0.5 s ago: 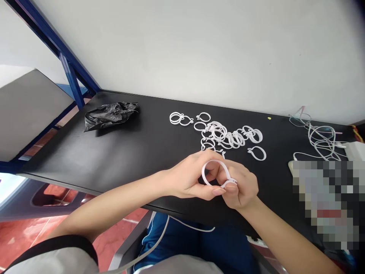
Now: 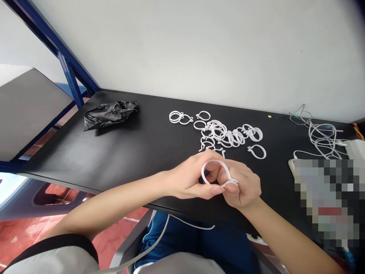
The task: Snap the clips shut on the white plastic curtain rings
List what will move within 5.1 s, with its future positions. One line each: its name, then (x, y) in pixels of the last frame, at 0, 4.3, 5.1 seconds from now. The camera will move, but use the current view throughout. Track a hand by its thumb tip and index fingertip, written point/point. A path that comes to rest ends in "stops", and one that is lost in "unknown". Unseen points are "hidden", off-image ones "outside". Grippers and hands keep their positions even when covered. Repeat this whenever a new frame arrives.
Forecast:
white plastic curtain ring: (216, 174) (187, 130) (171, 131)
left hand: (228, 201)/(224, 175) (192, 138)/(185, 130) (174, 133)/(167, 128)

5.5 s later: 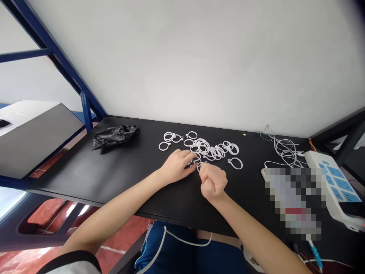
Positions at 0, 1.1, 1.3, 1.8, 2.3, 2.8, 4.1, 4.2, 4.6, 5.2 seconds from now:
white plastic curtain ring: (200, 167) (199, 162) (195, 160) (196, 162) (195, 162) (192, 160) (187, 163) (187, 163) (190, 155) (189, 158)
left hand: (196, 162)/(194, 159) (195, 170)/(195, 169) (193, 172)/(193, 170) (192, 170)/(194, 174) (197, 179)/(195, 163) (196, 177)/(200, 148) (196, 188)/(196, 159) (195, 187)/(196, 159) (196, 172)/(196, 148) (198, 177)/(195, 145)
right hand: (205, 173)/(206, 187) (220, 162)/(214, 171) (203, 165)/(195, 147) (192, 175)/(189, 155) (191, 174)/(190, 154) (191, 173)/(188, 152) (201, 168)/(198, 158) (201, 168)/(199, 160) (201, 167)/(201, 161) (201, 170)/(199, 165)

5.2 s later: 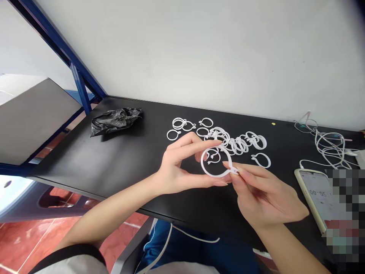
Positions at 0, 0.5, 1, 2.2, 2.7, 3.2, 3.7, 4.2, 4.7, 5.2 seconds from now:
white plastic curtain ring: (216, 162) (215, 163) (215, 163) (215, 161) (164, 129) (155, 136) stops
left hand: (230, 192)/(228, 143) (228, 192)/(227, 147) (226, 191)/(228, 148) (225, 188)/(225, 151) (172, 133)/(169, 125) (161, 136)/(155, 131) (181, 129)/(179, 125) (181, 131)/(181, 130) (183, 131)/(180, 127) (184, 131)/(182, 132)
right hand: (226, 174)/(231, 173) (226, 176)/(235, 172) (227, 176)/(226, 173) (228, 174)/(224, 173) (250, 148)/(243, 140) (241, 150)/(235, 145) (235, 152)/(227, 150) stops

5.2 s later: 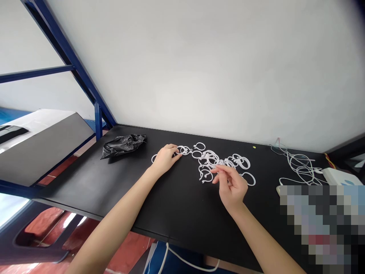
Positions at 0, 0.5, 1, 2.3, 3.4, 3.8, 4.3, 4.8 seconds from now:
white plastic curtain ring: (178, 151) (180, 150) (202, 164) (201, 177) stops
left hand: (181, 154)/(179, 154) (185, 153)/(182, 150) (204, 177)/(202, 159) (214, 207)/(210, 169) (213, 202)/(213, 171) stops
right hand: (221, 170)/(215, 168) (221, 170)/(215, 167) (213, 179)/(214, 170) (216, 188)/(218, 184) (216, 188)/(218, 182) (217, 188)/(219, 186) stops

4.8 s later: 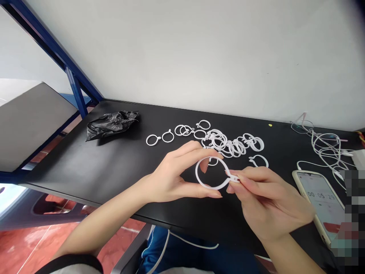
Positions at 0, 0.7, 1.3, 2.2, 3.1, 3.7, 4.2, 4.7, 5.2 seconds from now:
white plastic curtain ring: (212, 173) (212, 172) (212, 173) (211, 180) (173, 149) stops
white plastic curtain ring: (180, 130) (180, 130) (180, 130) (180, 130) (180, 130) (179, 129) (214, 158) (208, 156) (209, 158)
left hand: (225, 206)/(225, 161) (224, 204)/(225, 161) (224, 203)/(225, 162) (220, 200)/(224, 169) (176, 152)/(170, 146) (187, 146)/(182, 141) (212, 169)/(215, 171) (209, 177)/(216, 181) (210, 180)/(210, 181)
right hand: (228, 180)/(234, 186) (227, 179)/(233, 185) (227, 180)/(233, 186) (224, 184)/(229, 183) (231, 165)/(237, 161) (228, 166)/(233, 162) (230, 167)/(233, 159) (221, 170)/(226, 160) (223, 170)/(226, 167)

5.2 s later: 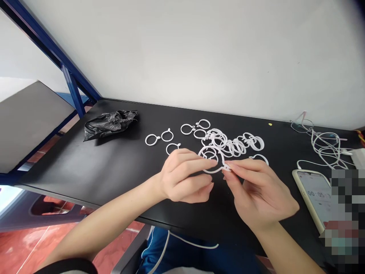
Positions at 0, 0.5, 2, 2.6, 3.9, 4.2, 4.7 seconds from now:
white plastic curtain ring: (211, 160) (196, 175) (193, 175) (194, 174) (196, 176) (195, 176) (195, 179)
left hand: (210, 181)/(211, 182) (226, 204)/(216, 157) (218, 185)/(208, 171) (216, 182)/(209, 173) (217, 182)/(212, 176) (217, 183)/(211, 177) (221, 188)/(213, 178)
right hand: (224, 170)/(227, 168) (213, 178)/(214, 174) (212, 181)/(215, 176) (211, 183)/(214, 177) (215, 184)/(208, 183) (214, 185)/(207, 183) (213, 186)/(207, 186)

